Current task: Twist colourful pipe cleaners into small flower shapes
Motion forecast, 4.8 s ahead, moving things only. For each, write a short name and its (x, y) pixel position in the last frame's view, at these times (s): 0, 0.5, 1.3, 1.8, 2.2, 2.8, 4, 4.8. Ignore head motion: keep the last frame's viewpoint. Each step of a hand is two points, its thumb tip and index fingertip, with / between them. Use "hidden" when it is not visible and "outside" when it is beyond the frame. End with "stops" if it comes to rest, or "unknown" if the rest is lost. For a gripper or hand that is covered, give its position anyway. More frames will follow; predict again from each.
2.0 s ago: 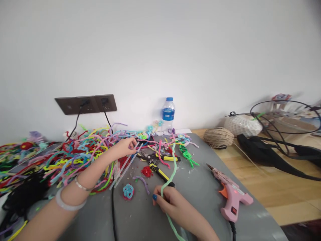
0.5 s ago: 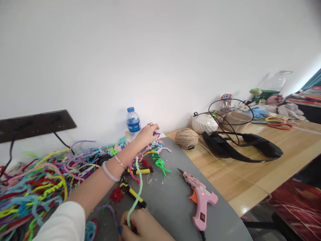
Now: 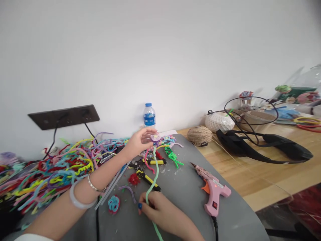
light green pipe cleaner: (150, 189) (146, 196) (162, 194) (133, 174) (147, 155) (166, 151) (137, 146) (137, 146)
purple pipe cleaner: (155, 138) (142, 143) hidden hidden hidden hidden (118, 161) (122, 155)
left hand: (153, 144)/(156, 133) (141, 148)/(144, 141) (130, 172)/(133, 171) (111, 161)/(119, 167) (112, 156)/(121, 159) (116, 172)/(121, 167) (118, 163)/(120, 162) (118, 162)/(119, 161)
right hand: (145, 207)/(141, 216) (143, 205)/(142, 214) (136, 189)/(142, 191) (120, 154)/(124, 154) (132, 149)/(132, 149) (150, 133)/(150, 145) (121, 162)/(122, 162) (126, 155)/(127, 155)

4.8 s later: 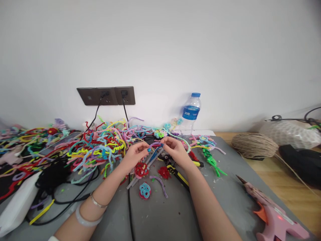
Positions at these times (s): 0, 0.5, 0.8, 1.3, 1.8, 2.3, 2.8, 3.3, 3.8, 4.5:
purple pipe cleaner: (155, 144) (154, 142) (152, 142) (159, 144) (161, 144) (159, 149) (161, 147) (161, 148) (163, 142) (168, 150)
left hand: (151, 149)/(150, 149) (149, 146)/(145, 150) (144, 142)/(139, 146) (153, 154)/(147, 157) (156, 154)/(154, 156) (157, 156)/(153, 159) (157, 153)/(151, 158) (162, 169)/(152, 169) (158, 156)/(153, 164) (157, 161)/(151, 171)
right hand: (161, 145)/(161, 145) (161, 142)/(162, 144) (162, 143)/(160, 144) (167, 139)/(167, 140) (166, 145)/(159, 134) (160, 146)/(159, 149) (161, 145)/(162, 147) (162, 148)/(160, 150) (165, 142)/(163, 143) (170, 137)/(169, 138)

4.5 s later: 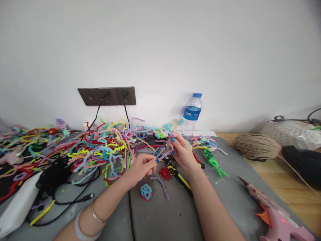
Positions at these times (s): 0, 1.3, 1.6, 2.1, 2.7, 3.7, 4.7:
purple pipe cleaner: (169, 151) (171, 139) (170, 139) (184, 141) (181, 142) (178, 141) (164, 149)
translucent glue stick: (149, 167) (149, 167) (149, 167) (158, 158) (143, 143) (166, 165) (166, 142)
left hand: (158, 162)/(152, 172) (154, 159)/(151, 169) (152, 156)/(148, 165) (150, 163)/(149, 168) (144, 143)/(145, 147) (151, 165)/(152, 175) (151, 151)/(152, 157)
right hand: (171, 138)/(170, 138) (179, 134)/(176, 139) (167, 140)/(164, 145) (176, 133)/(179, 140) (172, 140)/(179, 140) (183, 138)/(181, 137) (157, 152)/(158, 153)

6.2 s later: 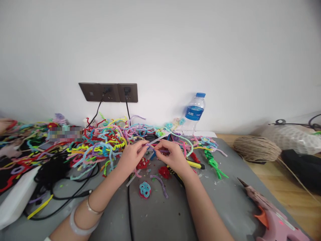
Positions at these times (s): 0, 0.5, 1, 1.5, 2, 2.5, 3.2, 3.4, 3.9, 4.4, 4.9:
purple pipe cleaner: (152, 147) (157, 169) (150, 145) (153, 165) (153, 149) (152, 150) (153, 148) (150, 144) (152, 144) (154, 144) (156, 146)
translucent glue stick: (159, 139) (180, 175) (160, 137) (173, 173) (170, 144) (171, 145) (172, 147) (163, 136) (162, 137) (165, 136) (168, 141)
left hand: (147, 147)/(149, 144) (154, 172)/(155, 179) (146, 146)/(149, 143) (149, 167)/(152, 170) (150, 149)/(148, 151) (148, 154)/(150, 153) (151, 149)/(150, 152) (148, 145)/(147, 148) (150, 147)/(149, 146) (151, 150)/(149, 144) (151, 150)/(151, 145)
right hand: (156, 150)/(154, 153) (158, 161)/(160, 164) (155, 152)/(151, 152) (155, 158)/(157, 160) (154, 152)/(153, 153) (156, 150)/(154, 153) (157, 146)/(155, 149) (153, 146)/(151, 146) (152, 146)/(152, 146) (151, 148)/(153, 143) (153, 146)/(158, 148)

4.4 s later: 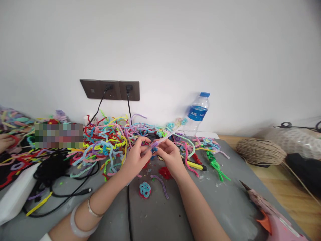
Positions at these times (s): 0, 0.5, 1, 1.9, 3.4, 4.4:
purple pipe cleaner: (155, 144) (157, 146) (153, 144) (156, 145) (156, 146) (165, 140)
left hand: (152, 150)/(150, 143) (152, 150)/(153, 145) (151, 148)/(153, 144) (152, 149)/(154, 148) (152, 151)/(153, 137) (146, 149)/(150, 147)
right hand: (153, 148)/(155, 143) (155, 146)/(159, 148) (156, 145)/(153, 141) (157, 146)/(157, 144) (153, 148)/(153, 146) (162, 142)/(165, 138)

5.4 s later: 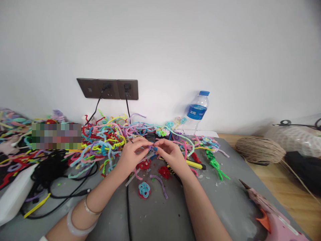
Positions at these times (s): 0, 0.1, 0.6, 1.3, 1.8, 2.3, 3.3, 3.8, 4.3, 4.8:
purple pipe cleaner: (153, 145) (151, 146) (153, 149) (155, 151) (157, 153) (154, 153) (155, 150) (154, 150) (156, 153) (156, 156)
left hand: (147, 148)/(153, 145) (148, 148)/(153, 145) (150, 150)/(153, 150) (150, 152)/(154, 152) (152, 153)/(157, 152) (149, 154)/(154, 153) (151, 152)/(152, 151) (153, 152)/(155, 151) (153, 154)/(155, 153) (151, 155)/(156, 155)
right hand: (154, 147)/(154, 147) (152, 150)/(154, 149) (154, 151)/(153, 151) (156, 153)/(157, 153) (155, 155)/(156, 155) (155, 152)/(157, 154) (157, 150)/(159, 149) (158, 152)/(159, 149) (157, 156)/(156, 157) (156, 159)/(155, 158)

